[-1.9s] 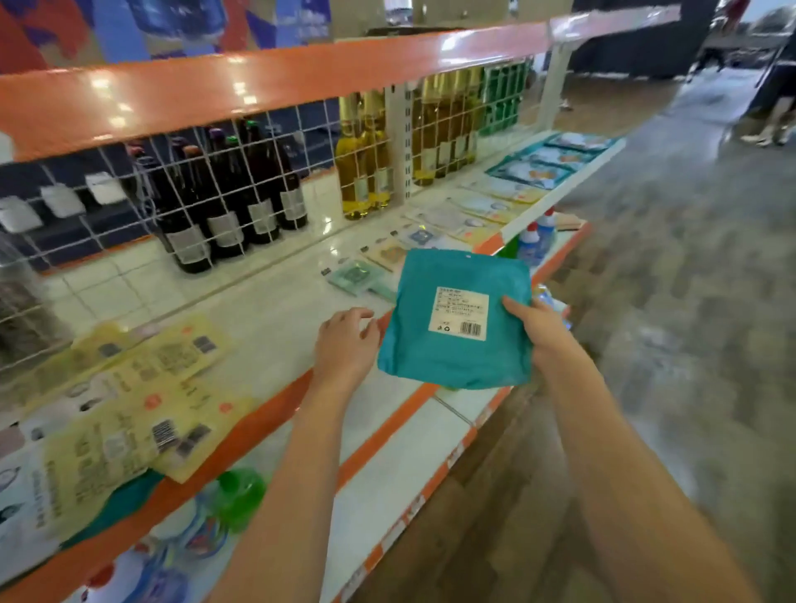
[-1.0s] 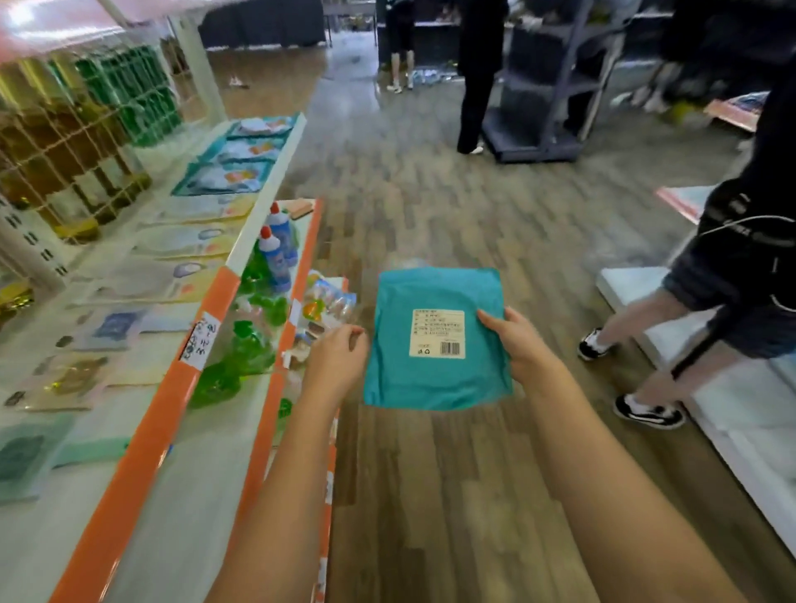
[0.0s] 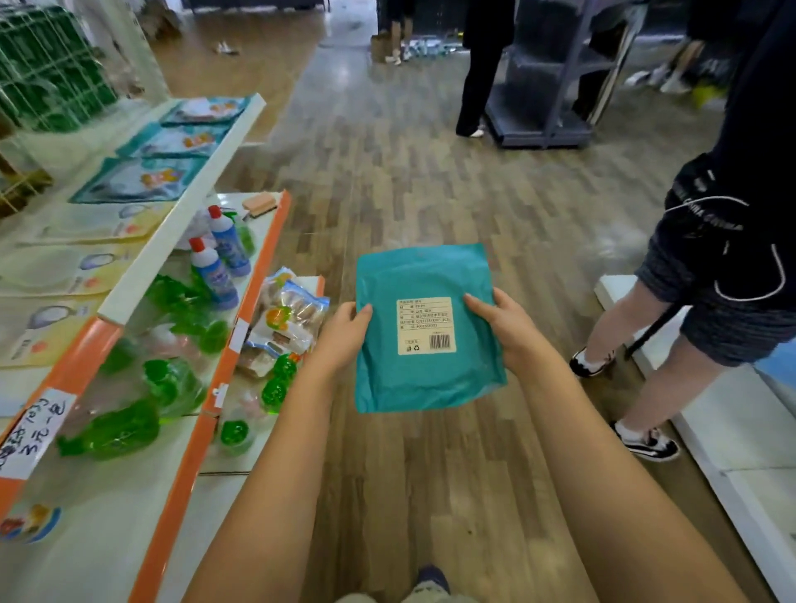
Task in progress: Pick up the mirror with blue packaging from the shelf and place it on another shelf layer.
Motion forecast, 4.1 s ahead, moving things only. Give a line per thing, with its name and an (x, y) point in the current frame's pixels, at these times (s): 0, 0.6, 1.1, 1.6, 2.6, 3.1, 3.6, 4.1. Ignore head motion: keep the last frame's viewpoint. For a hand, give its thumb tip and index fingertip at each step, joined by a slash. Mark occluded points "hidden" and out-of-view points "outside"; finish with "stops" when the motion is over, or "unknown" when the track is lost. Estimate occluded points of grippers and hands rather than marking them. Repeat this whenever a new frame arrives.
round yellow-rimmed mirror in teal-blue packaging: (427, 328) (429, 331) (380, 301) (373, 302) (396, 324) (393, 297) (419, 260) (431, 210)
left hand: (369, 302)/(371, 308) (390, 305)/(397, 305) (372, 297)/(367, 294) (384, 297)/(375, 304) (360, 328)/(363, 329) (356, 292)/(360, 292) (386, 254)/(390, 260) (400, 209)/(401, 214)
right hand: (461, 297)/(461, 290) (463, 305)/(465, 304) (370, 324)/(392, 306) (413, 331)/(409, 327) (427, 341)/(427, 338) (461, 308)/(458, 313) (486, 271)/(484, 269) (491, 230)/(488, 227)

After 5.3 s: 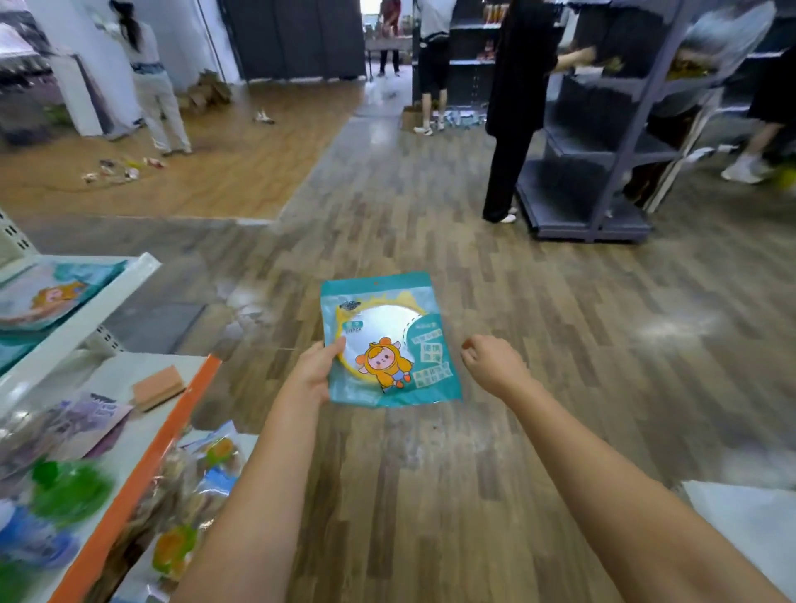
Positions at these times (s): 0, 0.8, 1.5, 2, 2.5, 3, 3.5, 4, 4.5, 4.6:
round yellow-rimmed mirror in teal-blue packaging: (388, 341) (314, 267) (228, 246) (195, 257) (128, 257) (100, 269) (46, 280) (42, 291) stops
left hand: (347, 341)/(354, 344) (276, 272)/(281, 278) (195, 257)/(201, 257) (167, 271)/(168, 274) (97, 269)/(96, 275) (53, 299)/(51, 294) (32, 324)/(22, 331) (61, 337)/(55, 340) stops
right hand: (464, 347)/(466, 350) (367, 262)/(367, 265) (278, 241)/(278, 247) (230, 234)/(227, 241) (154, 236)/(153, 245) (124, 246)/(121, 253) (72, 257)/(77, 262) (66, 262)/(75, 270) stops

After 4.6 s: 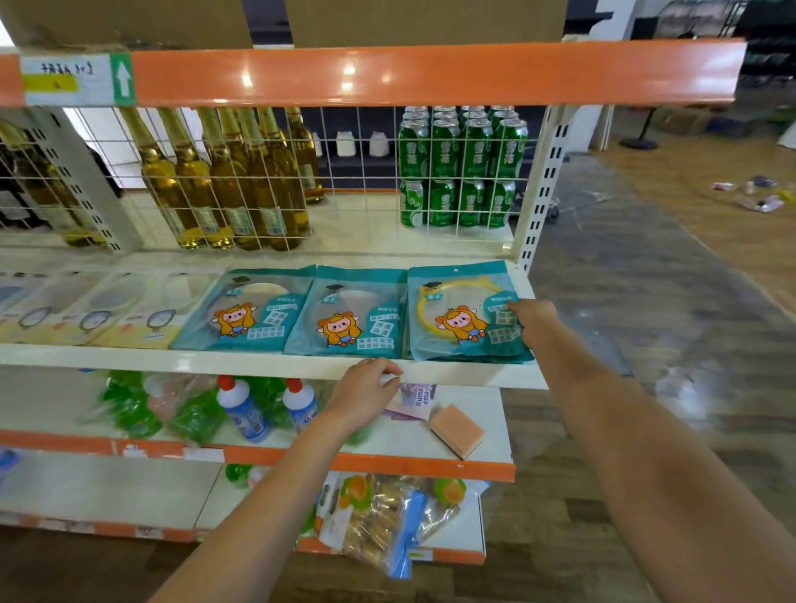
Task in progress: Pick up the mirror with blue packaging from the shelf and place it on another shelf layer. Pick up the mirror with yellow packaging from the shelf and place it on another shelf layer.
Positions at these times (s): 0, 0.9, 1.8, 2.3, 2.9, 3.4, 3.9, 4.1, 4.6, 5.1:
round yellow-rimmed mirror in teal-blue packaging: (466, 311) (467, 314) (473, 326) (473, 326) hidden hidden hidden hidden hidden hidden
left hand: (396, 373)/(400, 366) (429, 368)/(431, 366) (362, 393)/(357, 376) (210, 487)/(203, 473) outside outside outside outside outside outside
right hand: (505, 303)/(513, 312) (527, 318)/(530, 304) (433, 353)/(433, 340) (274, 438)/(275, 418) outside outside outside outside outside outside

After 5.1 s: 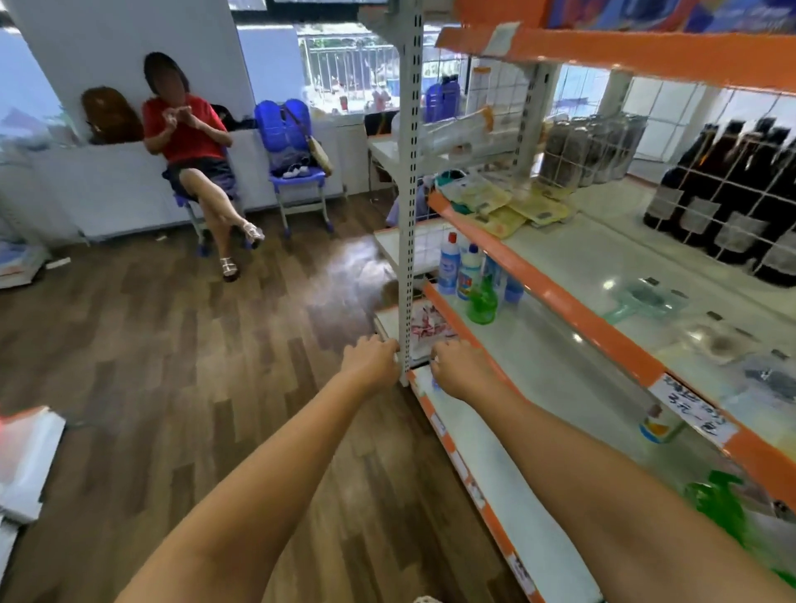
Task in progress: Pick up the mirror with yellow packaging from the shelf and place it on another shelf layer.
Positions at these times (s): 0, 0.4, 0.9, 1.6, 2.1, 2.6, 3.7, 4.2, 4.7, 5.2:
white hand mirror in yellow packaging: (476, 195) (476, 195) (476, 195) (476, 195) (476, 195) (473, 202) (500, 196) (516, 202) (532, 222) (549, 241)
left hand: (398, 358)/(396, 345) (408, 261)/(403, 260) (422, 240)/(418, 237) (448, 208)/(448, 206) (446, 202)/(449, 200) (444, 201)/(445, 203) (470, 185)/(468, 189) (494, 186)/(500, 186) (506, 204)/(515, 206) (528, 215)/(538, 219)
right hand: (436, 357)/(439, 349) (434, 258)/(438, 256) (448, 232)/(452, 233) (481, 191)/(485, 194) (489, 186)/(495, 184) (475, 186)/(485, 190) (505, 182)/(511, 189) (531, 189)/(532, 192) (542, 209)/(550, 216) (565, 231)/(568, 231)

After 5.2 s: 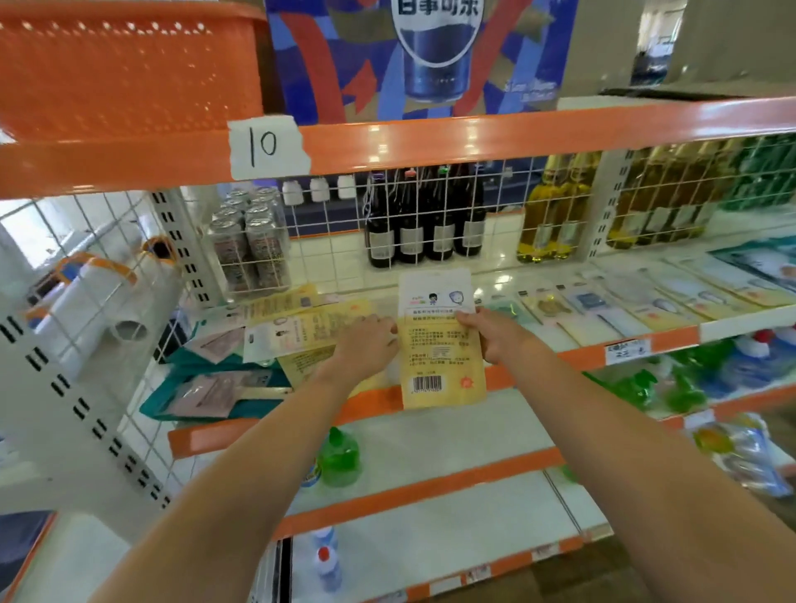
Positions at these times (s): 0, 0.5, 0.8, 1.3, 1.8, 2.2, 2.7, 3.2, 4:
white hand mirror in yellow packaging: (440, 338) (564, 362) (647, 374) (775, 463) outside outside outside outside outside
left hand: (395, 335)/(391, 329) (519, 349)/(518, 339) (594, 345)/(588, 342) (694, 395)/(698, 392) outside outside outside outside outside
right hand: (453, 319)/(449, 316) (584, 348)/(576, 344) (673, 358)/(666, 355) outside outside outside outside outside outside

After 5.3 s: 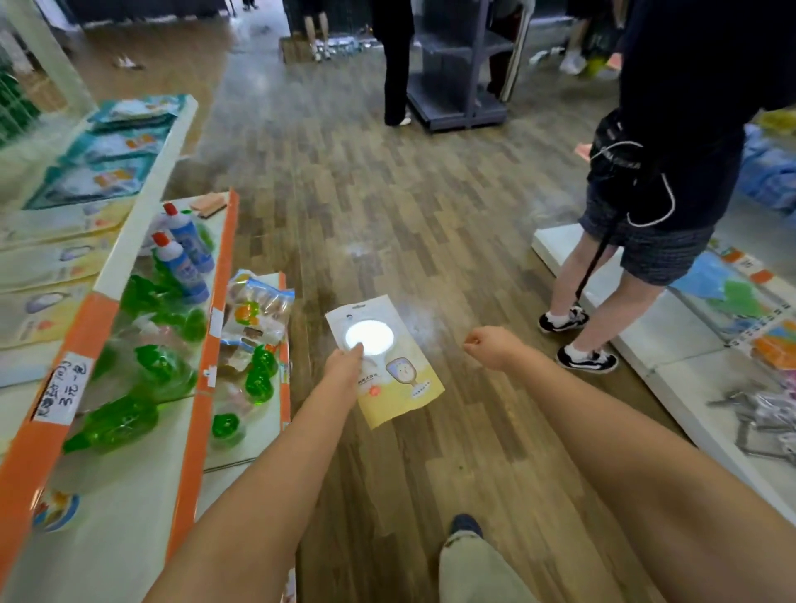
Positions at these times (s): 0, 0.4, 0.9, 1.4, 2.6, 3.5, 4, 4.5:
white hand mirror in yellow packaging: (383, 359) (384, 266) (364, 258) (341, 216) (229, 199) (116, 192) (91, 196) (78, 192)
left hand: (362, 345)/(357, 351) (356, 253)/(357, 260) (336, 246)/(335, 255) (317, 203)/(309, 214) (201, 190)/(198, 206) (86, 189)/(89, 204) (62, 187)/(65, 208) (46, 184)/(42, 208)
right hand: (464, 341)/(468, 345) (467, 242)/(469, 255) (437, 246)/(443, 255) (401, 190)/(409, 201) (255, 162)/(255, 170) (129, 152)/(133, 162) (97, 158)/(97, 171) (70, 169)/(67, 178)

